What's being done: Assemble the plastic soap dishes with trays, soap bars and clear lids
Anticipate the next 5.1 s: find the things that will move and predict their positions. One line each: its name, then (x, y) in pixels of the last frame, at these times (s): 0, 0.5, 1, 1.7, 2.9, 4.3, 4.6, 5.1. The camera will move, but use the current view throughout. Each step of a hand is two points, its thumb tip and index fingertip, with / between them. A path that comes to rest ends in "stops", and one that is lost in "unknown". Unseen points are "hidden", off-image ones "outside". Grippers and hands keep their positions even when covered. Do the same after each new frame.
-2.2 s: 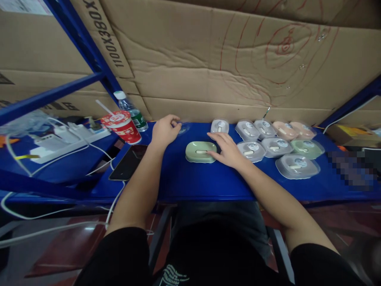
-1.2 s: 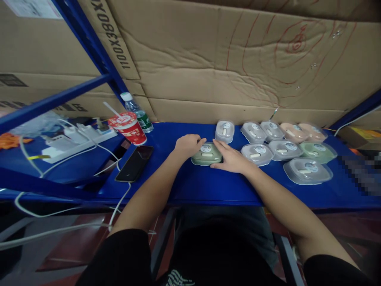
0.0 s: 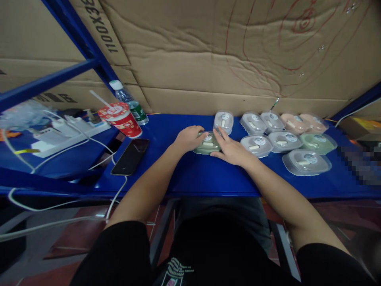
green slotted soap tray: (207, 145) (207, 144) (186, 134) (198, 130) (217, 127) (222, 124) stops
clear plastic lid with sticker: (207, 141) (207, 140) (186, 131) (198, 127) (217, 125) (222, 122) stops
clear plastic lid with sticker: (223, 122) (223, 122) (223, 122) (227, 121) (235, 124) (239, 124) stops
gray slotted soap tray: (223, 123) (223, 123) (223, 123) (227, 123) (235, 126) (239, 126) stops
left hand: (207, 134)/(204, 133) (207, 134)/(204, 132) (180, 125)/(185, 125) (191, 120)/(189, 122) (212, 137)/(207, 126) (220, 146)/(212, 124) (215, 143)/(206, 130) (210, 143)/(205, 130)
right hand: (211, 154)/(211, 129) (211, 154)/(211, 129) (214, 146)/(211, 130) (216, 146)/(220, 130) (230, 142)/(233, 127) (230, 146)/(234, 132) (227, 147)/(228, 132) (210, 141)/(213, 123)

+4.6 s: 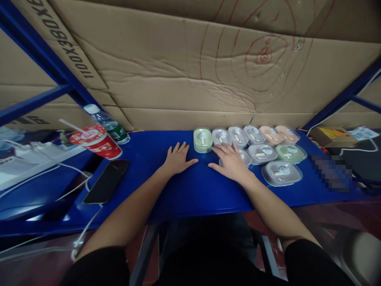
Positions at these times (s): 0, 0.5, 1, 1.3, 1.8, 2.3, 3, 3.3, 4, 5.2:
green slotted soap tray: (203, 141) (201, 139) (195, 153) (195, 154) (195, 158) (194, 155) (195, 154) (194, 150) (191, 146) (174, 147)
clear plastic lid with sticker: (203, 139) (201, 138) (195, 153) (193, 150) (178, 150) (153, 142) (139, 147) stops
cream soap dish base: hidden hidden hidden hidden hidden hidden hidden hidden (191, 160) (195, 150)
left hand: (198, 159)/(190, 145) (193, 159)/(188, 145) (195, 170)/(188, 140) (195, 165)/(189, 135) (188, 152)/(190, 133) (165, 150)/(165, 146) (181, 147)/(174, 133) (193, 159)/(187, 136) (188, 150)/(184, 131) (169, 141)/(166, 138)
right hand: (208, 164)/(209, 148) (192, 159)/(194, 140) (191, 166)/(192, 149) (191, 161)/(192, 147) (186, 170)/(183, 145) (191, 171)/(189, 154) (192, 166)/(191, 158) (192, 160)/(192, 155) (201, 151)/(200, 149) (196, 162)/(195, 154)

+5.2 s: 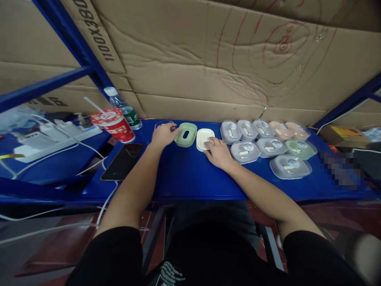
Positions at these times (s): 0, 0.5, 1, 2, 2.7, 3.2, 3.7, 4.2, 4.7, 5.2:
green slotted soap tray: (186, 134) (176, 130) stops
cream soap dish base: (205, 139) (199, 136) (197, 128) stops
clear plastic lid with sticker: (230, 130) (230, 130) (230, 130) (213, 143) (159, 110) (158, 124) stops
gray slotted soap tray: (230, 132) (230, 132) (230, 132) (213, 146) (212, 148) (211, 148) (212, 145) (211, 140) (210, 133) (179, 119)
left hand: (180, 129)/(177, 126) (174, 126)/(168, 124) (187, 132)/(177, 127) (195, 134)/(191, 124) (152, 115)/(153, 112) (154, 124)/(150, 122) (154, 118)/(149, 114) (209, 146)/(208, 130) (201, 136)/(202, 125) (170, 125)/(169, 121)
right hand: (205, 151)/(205, 143) (201, 150)/(201, 140) (206, 148)/(208, 134) (208, 144)/(207, 138) (206, 145)/(207, 127) (202, 150)/(202, 137) (203, 156)/(201, 142) (209, 138)/(209, 141) (220, 135)/(216, 135) (202, 149)/(202, 137)

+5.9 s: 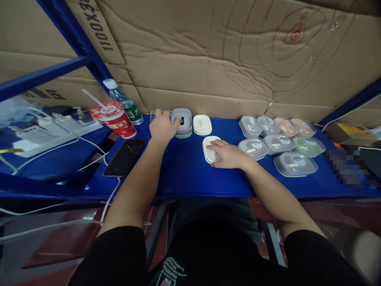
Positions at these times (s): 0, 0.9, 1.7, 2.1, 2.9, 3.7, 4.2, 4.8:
cream soap dish base: (213, 149) (212, 127) (201, 123) stops
clear plastic lid with sticker: (253, 147) (253, 147) (253, 147) (249, 149) (230, 130) (161, 104) (161, 117) (162, 117)
gray slotted soap tray: (252, 149) (252, 149) (252, 149) (249, 152) (230, 149) stops
left hand: (179, 118)/(172, 114) (164, 118)/(159, 122) (177, 116)/(168, 120) (178, 115)/(170, 119) (209, 136)/(203, 118) (161, 116)/(157, 113) (164, 128)/(156, 122) (166, 125)/(155, 112)
right hand: (212, 166)/(205, 148) (213, 138)/(213, 137) (201, 134)/(202, 126) (242, 158)/(238, 135) (235, 129)/(238, 108) (238, 121)/(239, 109) (229, 126)/(229, 119) (230, 159)/(225, 135)

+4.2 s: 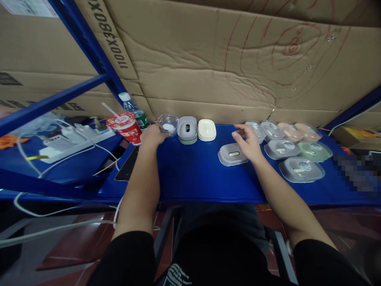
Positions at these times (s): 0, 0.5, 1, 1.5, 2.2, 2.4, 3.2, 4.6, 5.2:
gray slotted soap tray: (233, 154) (233, 153) (225, 149) (200, 115) (184, 107) (180, 105) (181, 97) (187, 123) (186, 121)
cream soap dish base: hidden hidden hidden (224, 153) (224, 153) (224, 153) (224, 153) (222, 151) (213, 134)
left hand: (170, 135)/(163, 129) (172, 132)/(162, 120) (219, 162)/(218, 140) (200, 130)/(190, 115) (186, 124)/(170, 100) (183, 124)/(171, 99) (182, 121)/(178, 107) (197, 131)/(192, 125) (201, 127)/(200, 123)
right hand: (232, 132)/(232, 125) (234, 164)/(229, 141) (224, 161)/(221, 138) (227, 142)/(232, 120) (223, 149)/(221, 137) (223, 150)/(221, 139) (222, 152)/(220, 140) (225, 165)/(222, 142) (219, 153)/(217, 135)

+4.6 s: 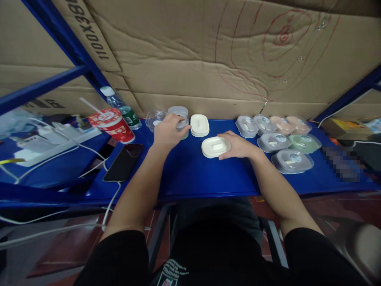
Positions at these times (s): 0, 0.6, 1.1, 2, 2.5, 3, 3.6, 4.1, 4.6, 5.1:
cream soap dish base: (215, 146) (205, 129) (208, 118) (198, 122) stops
clear plastic lid with sticker: (247, 126) (247, 126) (247, 126) (247, 126) (231, 129) (231, 123) (212, 130) (155, 121) (158, 119) (158, 119)
gray slotted soap tray: (246, 127) (246, 127) (246, 127) (246, 127) (230, 131) (227, 137) (227, 137) (227, 137) (227, 136) (221, 134)
left hand: (188, 126)/(184, 120) (193, 122)/(192, 118) (182, 117)/(179, 113) (157, 110)/(157, 111) (186, 120)/(184, 118) (200, 131)/(197, 122) (193, 128)/(193, 126) (140, 112)/(142, 115) (150, 108)/(150, 110) (208, 144)/(207, 129)
right hand: (219, 160)/(215, 137) (212, 148)/(209, 130) (210, 132)/(213, 125) (218, 123)/(225, 113) (227, 133)/(233, 119) (230, 130)/(233, 118) (239, 136)/(225, 120) (235, 129)/(230, 121) (227, 136)/(232, 121) (223, 143)/(223, 127)

